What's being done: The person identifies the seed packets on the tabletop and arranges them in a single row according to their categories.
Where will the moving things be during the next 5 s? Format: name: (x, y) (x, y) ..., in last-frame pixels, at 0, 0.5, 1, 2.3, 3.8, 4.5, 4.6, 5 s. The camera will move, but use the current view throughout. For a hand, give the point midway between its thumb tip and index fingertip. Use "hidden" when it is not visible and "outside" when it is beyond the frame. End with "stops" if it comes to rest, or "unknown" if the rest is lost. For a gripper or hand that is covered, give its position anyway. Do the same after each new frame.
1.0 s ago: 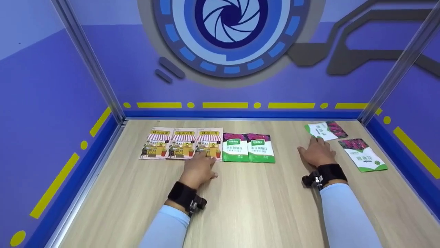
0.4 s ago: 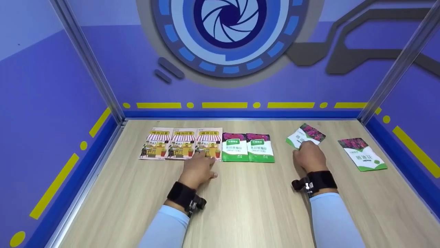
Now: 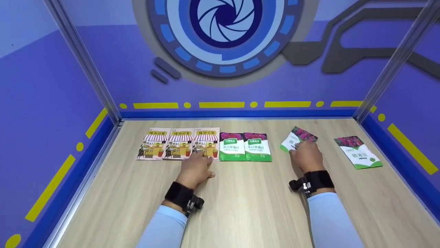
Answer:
white and green flower seed packet: (298, 140) (288, 147) (281, 146) stops
white and green flower seed packet: (357, 152) (357, 152) (357, 152) (357, 152) (340, 149) (324, 147) (323, 147) (319, 147)
right hand: (296, 153) (290, 157) (287, 155) (284, 155) (326, 153) (321, 151) unknown

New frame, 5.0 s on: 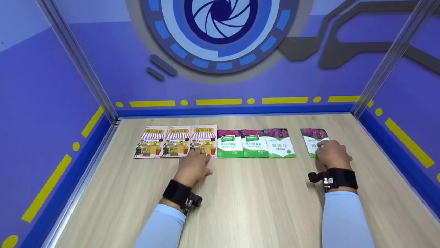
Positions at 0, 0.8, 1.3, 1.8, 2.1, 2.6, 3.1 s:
white and green flower seed packet: (317, 143) (305, 142) stops
right hand: (318, 150) (306, 150) (305, 150) (305, 150) (305, 150) (305, 150) (307, 144)

